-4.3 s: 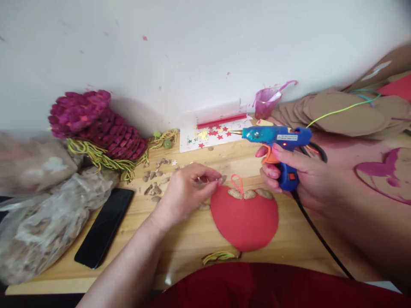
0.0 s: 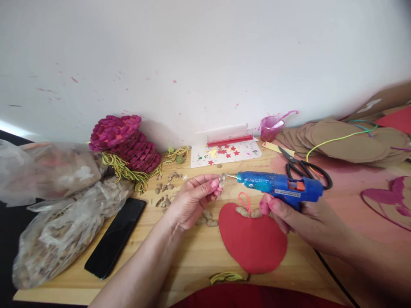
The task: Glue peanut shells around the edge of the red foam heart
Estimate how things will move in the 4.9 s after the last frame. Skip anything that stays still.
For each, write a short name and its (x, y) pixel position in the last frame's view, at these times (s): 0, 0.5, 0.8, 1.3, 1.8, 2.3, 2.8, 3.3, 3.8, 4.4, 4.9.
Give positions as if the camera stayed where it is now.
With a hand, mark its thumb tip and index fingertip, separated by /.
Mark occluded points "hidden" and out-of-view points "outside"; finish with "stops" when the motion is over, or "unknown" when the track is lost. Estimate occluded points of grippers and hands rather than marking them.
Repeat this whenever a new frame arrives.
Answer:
blue hot glue gun: (281, 187) (280, 187) (281, 185) (278, 195) (297, 179) (319, 160) (351, 142) (346, 145) (302, 158) (284, 164) (294, 161)
peanut shell: (222, 181) (221, 180) (221, 180) (221, 178) (269, 195) (269, 195) (269, 195) hidden hidden hidden (264, 183)
left hand: (219, 182)/(220, 180) (219, 182)/(219, 178) (219, 181)/(219, 179) (219, 180)/(218, 178) (201, 166)/(198, 168) (226, 190)/(223, 189) (259, 203)/(259, 196) (270, 195)/(267, 192) (264, 185)/(266, 185) (269, 192)/(266, 195) (258, 190)/(257, 176)
right hand: (267, 197)/(267, 213) (267, 197)/(270, 215) (267, 196)/(270, 213) (264, 210)/(262, 215) unknown

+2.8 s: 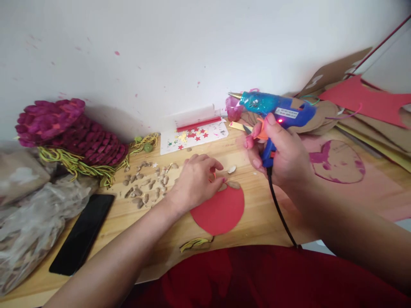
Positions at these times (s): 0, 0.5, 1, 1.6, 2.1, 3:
blue hot glue gun: (278, 109) (276, 113) (249, 130) (238, 138) (244, 134) (233, 145)
peanut shell: (232, 169) hidden hidden hidden (225, 159) (222, 170)
left hand: (222, 177)/(222, 172) (233, 169)/(232, 168) (221, 160)/(223, 159) (227, 165)/(224, 168) (216, 165)/(215, 153) (223, 173)/(220, 168)
right hand: (264, 113)/(257, 135) (257, 118)/(255, 130) (227, 153)/(235, 148) (228, 166)/(232, 163) (222, 161)/(234, 153) (221, 168)/(225, 165)

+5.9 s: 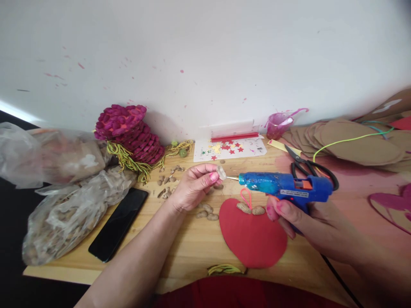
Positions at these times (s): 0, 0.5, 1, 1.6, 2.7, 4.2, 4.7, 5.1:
blue hot glue gun: (286, 187) (283, 177) (272, 177) (269, 179) stops
peanut shell: (221, 173) (221, 174) (233, 202) hidden hidden (232, 201) stops
left hand: (219, 175)/(218, 174) (221, 178)/(219, 175) (229, 203)/(228, 204) (226, 202)/(225, 208) (227, 203)/(226, 206) (228, 202)/(231, 200) (230, 201)/(232, 204) (229, 201)/(231, 206)
right hand: (273, 203)/(276, 216) (271, 185)/(269, 205) (259, 186)/(259, 202) (257, 188)/(256, 204) (255, 192)/(253, 203) (255, 190)/(250, 195) (254, 192)/(256, 201) (255, 191)/(266, 206)

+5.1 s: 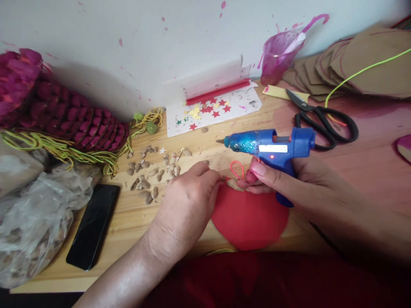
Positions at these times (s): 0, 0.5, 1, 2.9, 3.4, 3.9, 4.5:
blue hot glue gun: (270, 146) (270, 148) (286, 132) hidden hidden (265, 147) (276, 141)
red foam heart: (250, 216) (250, 216) (250, 216) (250, 216) (250, 216) (259, 225) (253, 228)
peanut shell: (223, 179) (222, 179) (216, 185) hidden hidden hidden hidden
left hand: (216, 181)/(220, 185) (215, 180)/(219, 184) (203, 181)/(216, 181) (234, 210)/(227, 195) (236, 218)/(227, 199) (248, 251)/(230, 205) (232, 242)/(237, 210)
right hand: (249, 168)/(265, 185) (247, 167)/(248, 175) (258, 152)/(263, 161) unknown

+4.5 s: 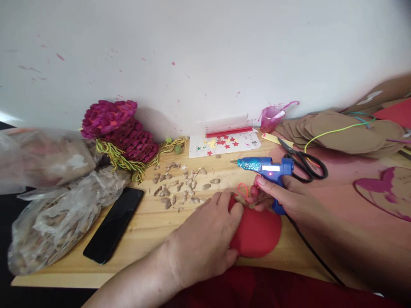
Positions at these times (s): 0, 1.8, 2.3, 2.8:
red foam heart: (253, 229) (247, 216) (245, 215) (244, 214)
left hand: (236, 243)/(241, 216) (245, 224)/(242, 194) (245, 225)/(243, 195) (244, 229)/(243, 202)

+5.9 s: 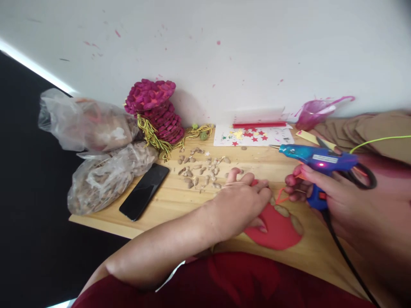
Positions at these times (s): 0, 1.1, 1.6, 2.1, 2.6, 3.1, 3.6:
red foam heart: (272, 222) (265, 216) stops
left hand: (267, 227)/(264, 197) (229, 196)/(228, 187) (224, 179)/(222, 181) (221, 170)/(210, 179) (222, 182)/(223, 184) (221, 182)/(222, 182) (221, 180)/(221, 181)

